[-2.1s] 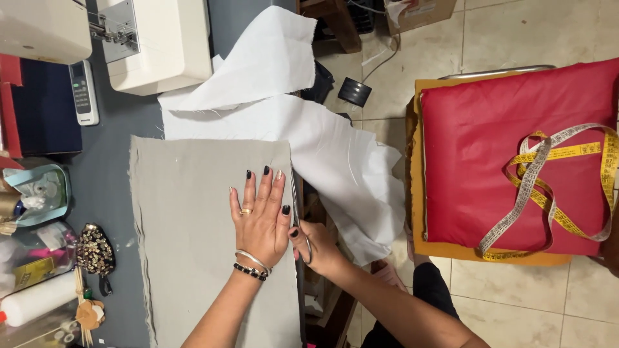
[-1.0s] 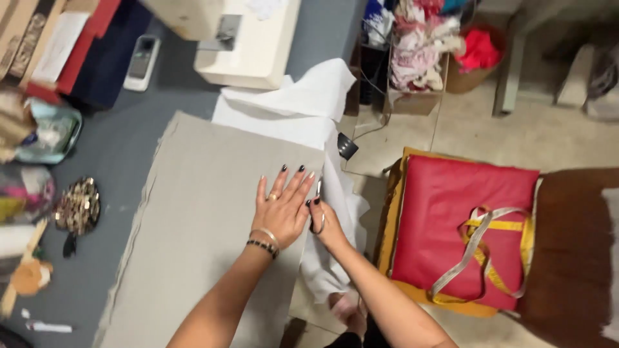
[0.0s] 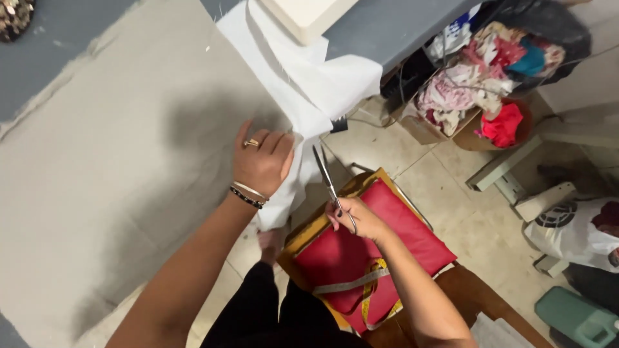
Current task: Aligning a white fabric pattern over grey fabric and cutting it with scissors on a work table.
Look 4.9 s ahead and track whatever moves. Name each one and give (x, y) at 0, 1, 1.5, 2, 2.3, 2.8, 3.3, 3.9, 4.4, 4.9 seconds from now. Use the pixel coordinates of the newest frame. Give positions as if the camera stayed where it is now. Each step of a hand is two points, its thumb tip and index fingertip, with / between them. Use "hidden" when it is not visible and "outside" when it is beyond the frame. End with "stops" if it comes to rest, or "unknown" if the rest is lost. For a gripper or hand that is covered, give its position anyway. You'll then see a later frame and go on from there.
metal scissors: (332, 189) (319, 186) (319, 190) (318, 180) (319, 169) (327, 167) (325, 160) (323, 160) (314, 150) (298, 131)
left hand: (291, 143)/(289, 139) (293, 139)/(292, 144) (291, 147)/(292, 146) (295, 145)/(294, 147) (295, 145)/(293, 148) (292, 147)/(291, 147) (295, 153)/(294, 148) (295, 155)/(292, 149) (290, 159)/(288, 156) (289, 162)/(289, 160)
right hand: (329, 208)/(332, 221) (324, 209)/(311, 222) (315, 208)/(318, 220) (316, 201)/(318, 208) (317, 194)/(325, 202) (324, 188)/(341, 200) (323, 180)/(339, 194) (322, 180)/(339, 199) (313, 169)/(330, 189) (296, 146)/(318, 169)

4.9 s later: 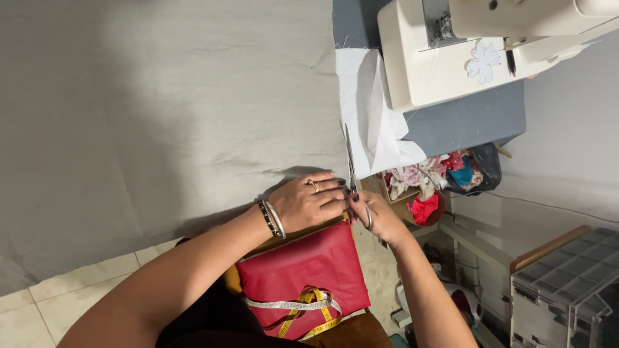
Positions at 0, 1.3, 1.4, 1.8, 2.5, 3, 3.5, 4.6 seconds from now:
metal scissors: (353, 178) (351, 147) (350, 143) (347, 121) (347, 110) (347, 109) (344, 108) hidden
white fabric piece: (375, 121) (375, 121) (375, 121) (375, 121) (375, 121) (375, 121) (375, 121) (379, 105)
left hand: (346, 209)/(343, 204) (343, 209)/(337, 209) (343, 209)/(337, 208) (342, 211)/(338, 210) (341, 212)/(336, 211) (339, 212)/(331, 212) (344, 212)/(334, 206) (382, 96)/(386, 109)
right hand: (350, 193)/(353, 218) (345, 156)/(349, 189) (344, 153)/(349, 186) (342, 133)/(350, 170) (341, 120)/(349, 159) (339, 118)/(351, 155) (333, 119)/(346, 154) (382, 168)/(388, 177)

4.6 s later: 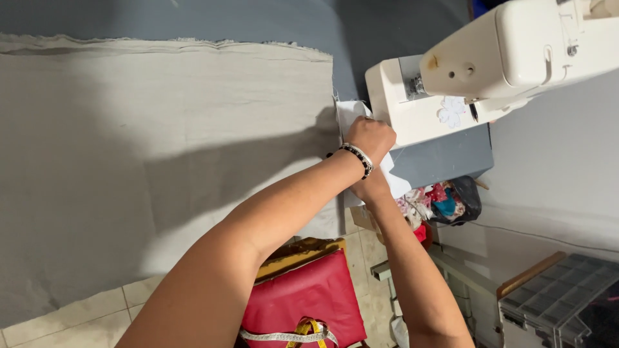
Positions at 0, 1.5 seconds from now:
white fabric piece: (372, 145) (339, 337)
left hand: (375, 138)/(378, 148) outside
right hand: (377, 200)/(382, 208) outside/(369, 327)

